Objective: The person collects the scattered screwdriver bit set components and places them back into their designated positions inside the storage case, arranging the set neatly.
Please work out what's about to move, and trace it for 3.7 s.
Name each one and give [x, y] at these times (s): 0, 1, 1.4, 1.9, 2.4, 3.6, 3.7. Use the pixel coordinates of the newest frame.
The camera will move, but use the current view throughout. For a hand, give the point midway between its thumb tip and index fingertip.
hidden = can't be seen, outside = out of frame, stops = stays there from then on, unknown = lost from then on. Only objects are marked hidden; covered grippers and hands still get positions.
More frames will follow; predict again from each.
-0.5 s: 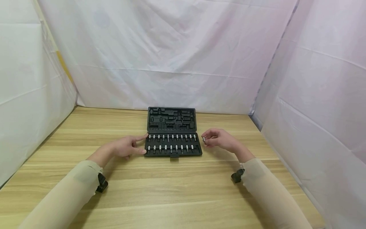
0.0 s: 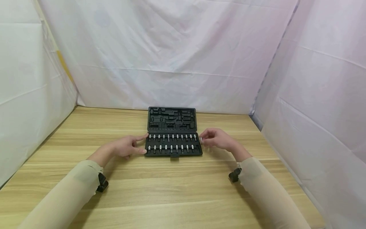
small silver screwdriver bit socket: [201, 140] [198, 147] stops
right hand: [202, 141] [197, 146] [196, 145] [196, 145] [196, 145] [195, 116] [195, 116]

